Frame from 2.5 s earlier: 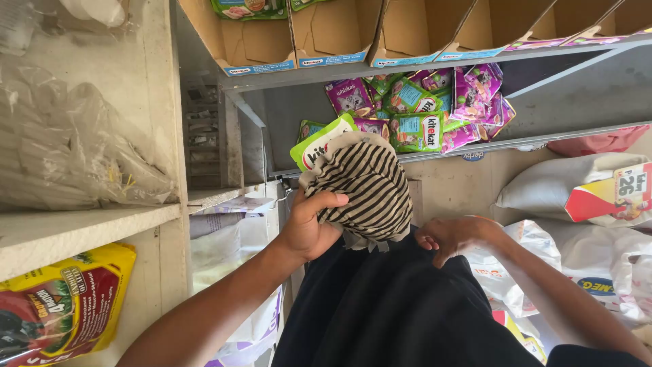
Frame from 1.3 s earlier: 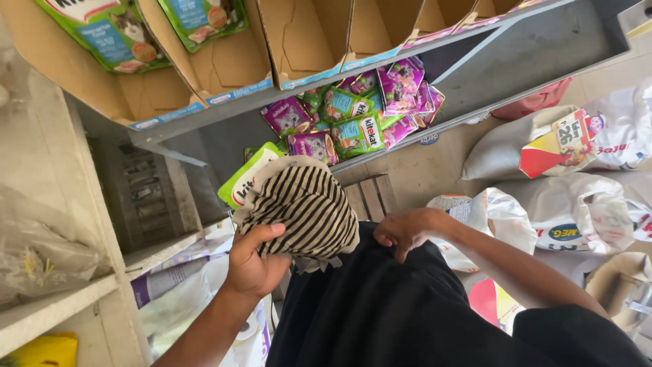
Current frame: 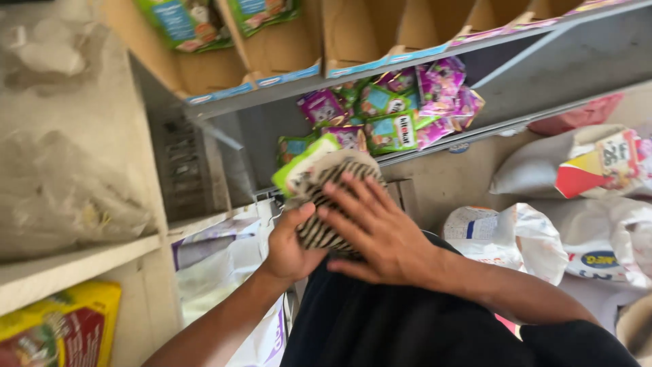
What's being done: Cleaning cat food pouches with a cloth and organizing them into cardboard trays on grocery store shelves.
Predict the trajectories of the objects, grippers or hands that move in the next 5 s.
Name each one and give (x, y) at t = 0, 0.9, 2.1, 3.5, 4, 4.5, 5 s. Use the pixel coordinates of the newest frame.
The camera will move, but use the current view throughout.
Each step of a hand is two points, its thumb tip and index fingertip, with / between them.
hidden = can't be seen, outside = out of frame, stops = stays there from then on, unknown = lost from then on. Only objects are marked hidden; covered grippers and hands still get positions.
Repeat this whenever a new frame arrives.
black and beige striped cloth: (336, 202) (324, 226) (323, 207) (319, 216) (378, 201) (439, 167) (372, 206)
green Kitekat pouch: (304, 165) (326, 174) (298, 193) hidden (333, 187) (322, 193) (370, 164)
left hand: (306, 205)/(334, 181) (272, 207)/(334, 189) (268, 203)/(329, 181) (275, 201)/(334, 181) (303, 195)/(291, 165) (279, 186)/(329, 162) (323, 201)/(372, 177)
right hand: (332, 272)/(322, 221) (333, 263)/(304, 222) (338, 250)/(307, 210) (332, 254)/(309, 202) (357, 209)/(357, 194) (461, 182)/(453, 152) (381, 245)/(365, 190)

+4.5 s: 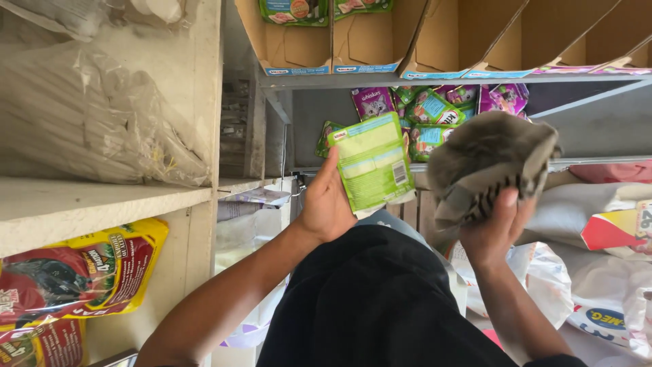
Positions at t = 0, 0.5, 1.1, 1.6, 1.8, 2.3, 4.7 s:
black and beige striped cloth: (491, 168) (425, 187) (494, 189) (511, 173) (526, 160) (527, 166) (484, 92)
green Kitekat pouch: (373, 163) (427, 147) (490, 129) (482, 131) (479, 134) (483, 134) hidden
left hand: (335, 145)/(387, 136) (371, 172)/(421, 161) (428, 158)/(487, 147) (443, 163)/(486, 142) (447, 155)/(484, 127) (455, 138)/(476, 106) unknown
right hand: (514, 187)/(507, 157) (418, 227)/(427, 169) (487, 228)/(492, 178) (505, 212)/(510, 162) (513, 207)/(507, 169) (522, 205)/(522, 175) (469, 113)/(497, 50)

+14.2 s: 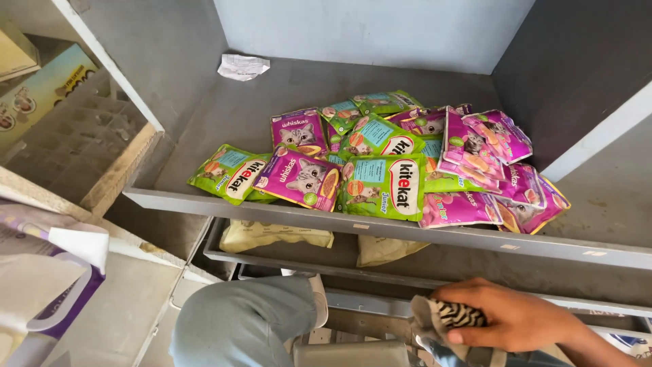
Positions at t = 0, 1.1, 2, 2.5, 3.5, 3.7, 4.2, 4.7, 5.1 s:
black and beige striped cloth: (453, 324) (480, 306) (469, 181) (482, 151) (457, 169) (492, 142) (456, 169) (488, 153) (450, 181)
green Kitekat Junior pouch: (382, 188) (388, 130) (496, 107) (468, 104) (507, 103) (449, 145) (501, 107) (461, 119) (477, 110)
left hand: outside/(285, 333) (386, 135)/(385, 117) (433, 154)/(478, 145) (387, 127)/(467, 126) (391, 130)/(460, 132) (392, 134)/(472, 128) (401, 138)/(471, 135) (407, 143)/(468, 136) (398, 131)/(460, 133)
right hand: (453, 344)/(435, 308) (482, 314)/(468, 271) (444, 214)/(444, 183) (445, 196)/(475, 137) (424, 222)/(452, 151) (458, 188)/(510, 119) (435, 219)/(443, 156) (460, 201)/(488, 135) (439, 233)/(434, 168)

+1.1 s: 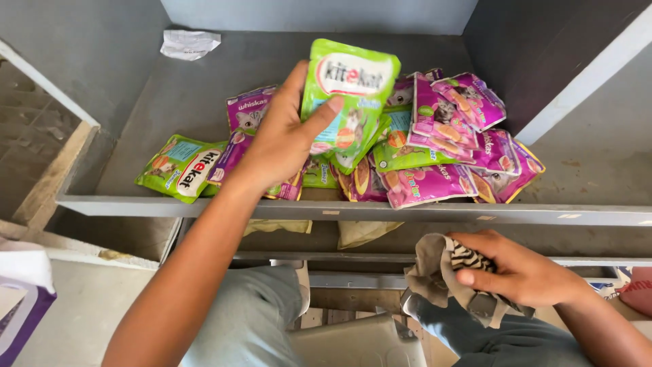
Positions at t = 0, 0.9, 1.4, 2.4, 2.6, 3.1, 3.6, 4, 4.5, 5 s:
black and beige striped cloth: (461, 273) (437, 149) (449, 114) (424, 137) (459, 103) (424, 137) (456, 116) (418, 151) (433, 128) (416, 152)
green Kitekat Junior pouch: (346, 100) (461, 61) (431, 61) (474, 57) (413, 111) (466, 61) (424, 80) (441, 67) (428, 62) (398, 69)
left hand: (346, 105)/(344, 85) (397, 122)/(446, 107) (346, 96)/(433, 88) (352, 99)/(427, 95) (350, 104)/(438, 89) (362, 108)/(438, 98) (368, 113)/(436, 99) (358, 99)/(426, 96) (375, 100)/(420, 80) (362, 86)/(396, 71)
right hand: (463, 281)/(447, 240) (414, 188)/(409, 154) (415, 168)/(440, 99) (395, 197)/(416, 117) (428, 157)/(476, 74) (407, 193)/(408, 124) (430, 172)/(454, 96) (411, 207)/(399, 138) (414, 185)/(426, 114) (413, 201)/(396, 146)

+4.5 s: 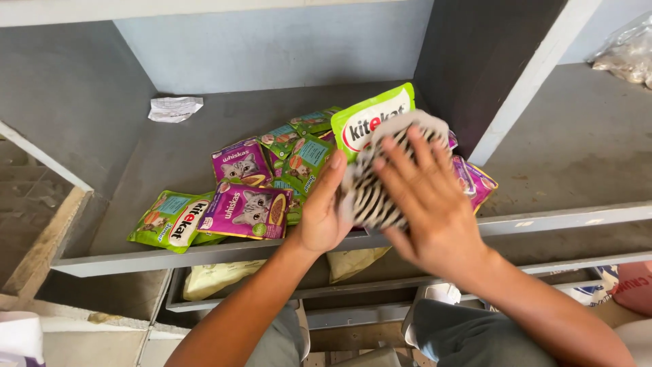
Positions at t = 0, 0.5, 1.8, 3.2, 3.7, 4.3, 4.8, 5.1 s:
black and beige striped cloth: (389, 173) (379, 194) (392, 182) (393, 176) (405, 164) (389, 178) (390, 186) (382, 183)
green Kitekat Junior pouch: (374, 122) (352, 127) (330, 132) (378, 130) (372, 140) (337, 132) (355, 134) (390, 124)
left hand: (335, 155)/(372, 134) (324, 143)/(352, 126) (285, 131)/(349, 103) (326, 158)/(390, 146) (331, 167)/(391, 152) (278, 144)/(341, 116) (289, 145)/(356, 126) (324, 162)/(384, 153)
right hand: (382, 224)/(380, 163) (385, 238)/(360, 191) (393, 233)/(376, 178) (383, 228)/(380, 167) (393, 209)/(391, 149) (392, 221)/(372, 175) (389, 223)/(376, 181) (385, 221)/(367, 177)

